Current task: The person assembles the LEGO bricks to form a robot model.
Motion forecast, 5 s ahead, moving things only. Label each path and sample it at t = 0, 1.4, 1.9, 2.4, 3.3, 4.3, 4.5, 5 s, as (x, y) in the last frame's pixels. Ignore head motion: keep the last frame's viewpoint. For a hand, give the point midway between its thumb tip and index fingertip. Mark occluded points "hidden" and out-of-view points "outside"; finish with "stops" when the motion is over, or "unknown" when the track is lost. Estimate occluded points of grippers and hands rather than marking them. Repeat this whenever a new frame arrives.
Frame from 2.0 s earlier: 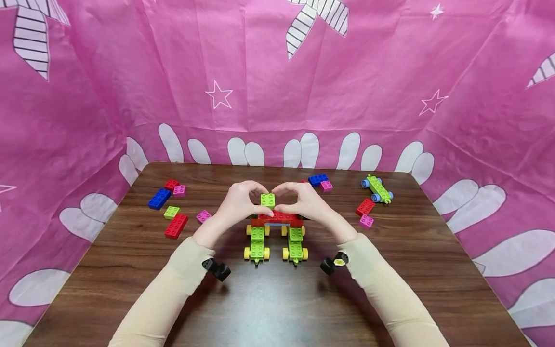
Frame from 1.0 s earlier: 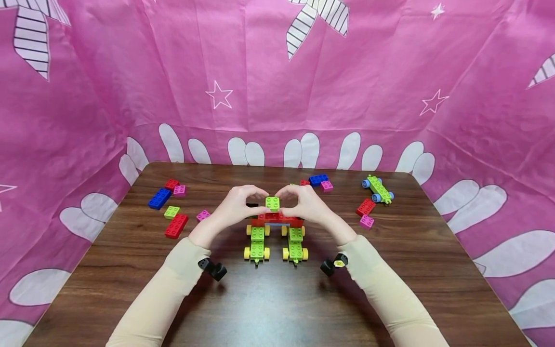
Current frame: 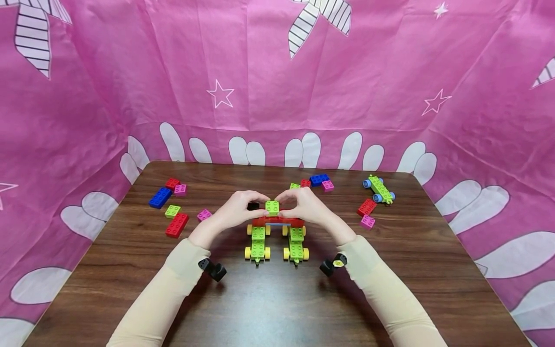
right hand: (282, 210) (281, 213) (281, 213) (282, 214) (295, 204) (302, 216) stops

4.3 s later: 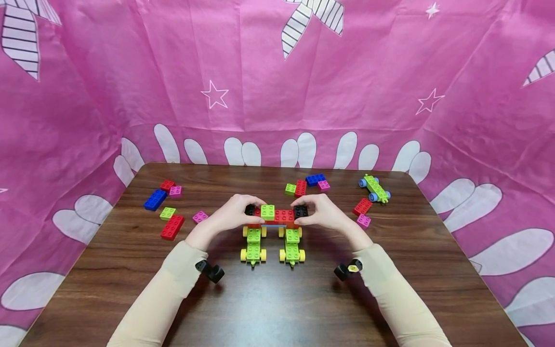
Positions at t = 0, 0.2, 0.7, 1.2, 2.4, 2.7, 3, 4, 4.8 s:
right hand: (298, 217) (297, 217) (295, 217) (308, 204) (301, 187) (299, 187) stops

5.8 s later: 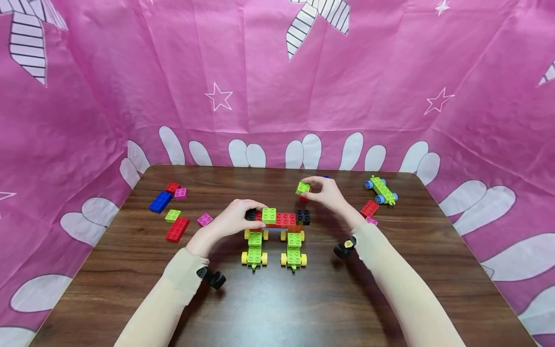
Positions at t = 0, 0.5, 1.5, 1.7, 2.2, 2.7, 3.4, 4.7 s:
lime green square brick: (303, 189) (294, 195) (284, 213) stops
right hand: (307, 189) (297, 196) (287, 215) (286, 216) stops

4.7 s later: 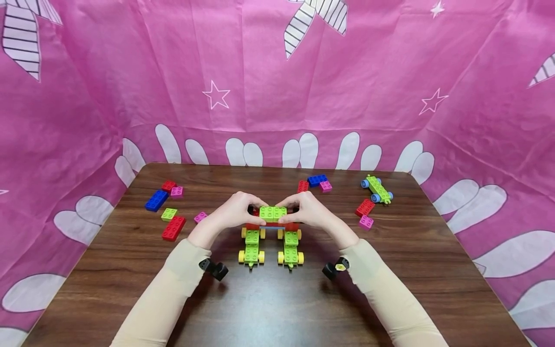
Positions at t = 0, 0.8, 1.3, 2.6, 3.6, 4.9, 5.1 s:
right hand: (281, 217) (281, 217) (281, 217) (289, 204) (317, 188) (320, 181) (319, 181)

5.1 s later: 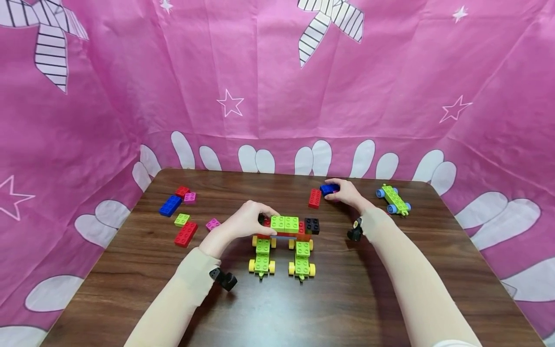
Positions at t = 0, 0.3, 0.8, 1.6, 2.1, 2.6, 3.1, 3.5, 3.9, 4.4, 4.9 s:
blue rectangular brick: (330, 189) (329, 188) (329, 187) (331, 183) (330, 184) (323, 193) (315, 202) (307, 207) (298, 207) (288, 214) (285, 216)
right hand: (332, 189) (333, 189) (334, 188) (336, 184) (334, 185) (328, 191) (319, 199) (310, 204) (300, 204) (288, 211) (285, 215)

